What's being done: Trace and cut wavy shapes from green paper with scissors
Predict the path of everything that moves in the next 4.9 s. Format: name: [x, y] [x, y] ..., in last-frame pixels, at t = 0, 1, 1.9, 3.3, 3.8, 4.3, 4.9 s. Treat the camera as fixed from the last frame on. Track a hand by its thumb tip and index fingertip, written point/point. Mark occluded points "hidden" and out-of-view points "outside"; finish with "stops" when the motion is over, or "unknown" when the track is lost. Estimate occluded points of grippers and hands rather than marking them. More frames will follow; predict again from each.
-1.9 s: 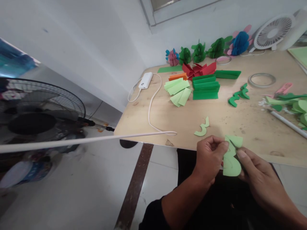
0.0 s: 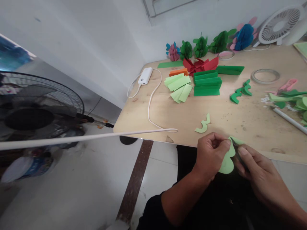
light green paper cut into a wavy shape: [228, 158] [227, 159] [240, 146] [243, 134] [234, 126] [230, 122] [227, 117]
small dark scissors with blue handles: [238, 155] [240, 155] [252, 142] [266, 135] [269, 124] [260, 126] [245, 144]
left hand: [233, 141]/[230, 145] [235, 142]/[230, 146] [250, 129]/[244, 133] [243, 119]/[233, 124] [236, 125]/[227, 130] [236, 124]/[233, 129] [233, 115]/[231, 123]
right hand: [237, 147]/[244, 170] [238, 148]/[245, 172] [252, 136]/[256, 157] [245, 136]/[249, 142] [252, 124]/[251, 133] [245, 128]/[255, 140] [244, 136]/[246, 159]

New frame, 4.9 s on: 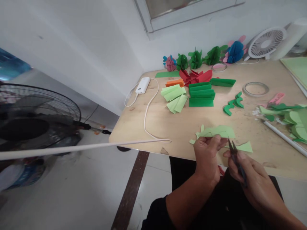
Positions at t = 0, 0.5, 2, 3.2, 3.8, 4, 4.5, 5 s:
small dark scissors with blue handles: [236, 159] [236, 153] stops
left hand: [224, 132]/[222, 138] [225, 131]/[226, 139] [226, 136]/[228, 141] [226, 136]/[225, 141] [227, 136]/[222, 144] [229, 137]/[225, 147] [232, 137]/[225, 147] [232, 137]/[227, 146]
right hand: [235, 152]/[238, 175] [235, 145]/[237, 169] [235, 146]/[238, 170] [234, 146]/[239, 170] [232, 149]/[235, 171] [231, 149]/[237, 174] [234, 148]/[237, 173] [234, 148]/[238, 173]

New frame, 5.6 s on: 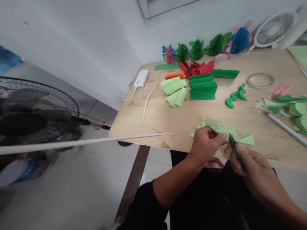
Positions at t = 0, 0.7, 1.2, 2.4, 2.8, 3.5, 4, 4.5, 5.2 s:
small dark scissors with blue handles: [235, 148] [235, 148] [234, 147] [232, 147] [231, 149] [230, 150] stops
left hand: [231, 135]/[229, 135] [231, 139]/[228, 138] [231, 138]/[226, 136] [234, 139]/[223, 138] [233, 139]/[219, 140] [226, 140]/[219, 143] [225, 136]/[218, 142] [223, 138]/[218, 144] [225, 139]/[219, 145]
right hand: [236, 145]/[235, 162] [235, 143]/[235, 163] [234, 142]/[230, 159] [233, 143]/[228, 160] [231, 145]/[227, 159] [229, 146]/[237, 170] [230, 145]/[227, 161] [229, 147]/[236, 172] [229, 146]/[233, 169]

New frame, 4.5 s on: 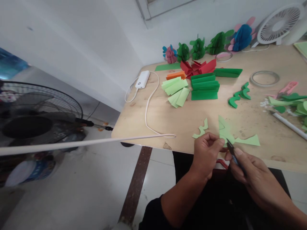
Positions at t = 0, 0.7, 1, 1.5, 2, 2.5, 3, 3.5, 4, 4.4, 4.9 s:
light green paper cut into a wavy shape: [225, 133] [225, 134] [225, 135] [226, 136] [228, 137] [229, 139] stops
left hand: [227, 139]/[221, 145] [229, 141]/[222, 147] [231, 140]/[223, 147] [229, 142]/[222, 147] [230, 143]/[222, 148] [227, 141]/[221, 147] [230, 142]/[223, 148] [229, 143]/[223, 148] stops
right hand: [233, 148]/[241, 174] [233, 148]/[237, 171] [233, 149]/[241, 174] [232, 150]/[234, 170] [232, 150]/[242, 175] [231, 151]/[229, 167] [231, 150]/[243, 177] [232, 150]/[238, 174] [231, 150]/[240, 174] [231, 149]/[242, 176] [232, 149]/[238, 171]

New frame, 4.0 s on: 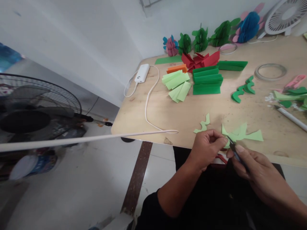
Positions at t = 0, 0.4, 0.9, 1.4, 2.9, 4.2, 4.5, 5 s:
light green paper cut into a wavy shape: [235, 135] [235, 136] [234, 135] [234, 125] [240, 129] [246, 131] stops
small dark scissors with blue handles: [235, 149] [235, 149] [236, 149] [243, 142] hidden [243, 147] stops
left hand: [231, 140]/[225, 144] [232, 140]/[225, 144] [233, 140]/[226, 143] [233, 134]/[226, 130] [236, 132]/[223, 132] [242, 136]/[227, 136] stops
right hand: [234, 145]/[242, 169] [235, 144]/[245, 171] [235, 144]/[241, 167] [245, 136]/[243, 156] unknown

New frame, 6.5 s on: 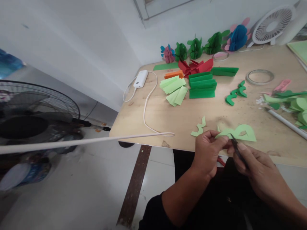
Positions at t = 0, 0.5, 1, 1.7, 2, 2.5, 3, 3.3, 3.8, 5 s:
light green paper cut into a wavy shape: [236, 132] [237, 133] [236, 133] [240, 131] [243, 133] [238, 129] [229, 124] [230, 124] [232, 125] [232, 125]
small dark scissors with blue handles: [236, 146] [236, 146] [238, 147] [256, 142] [255, 136] [249, 130] [252, 140] [240, 150] [239, 148] [238, 148]
left hand: [234, 134]/[222, 137] [234, 137]/[221, 138] [236, 136]/[223, 139] [233, 132]/[228, 140] [238, 136]/[231, 142] [235, 140]/[229, 143] [229, 133]/[223, 136] [232, 132]/[223, 135] [236, 132]/[226, 136] [236, 133]/[226, 137]
right hand: [236, 144]/[243, 167] [236, 143]/[244, 168] [237, 144]/[242, 166] [241, 143]/[241, 147] [237, 138]/[242, 147] [235, 135]/[242, 142] [254, 134]/[252, 152] [240, 146]/[244, 168] [240, 144]/[244, 167] [238, 142]/[243, 166]

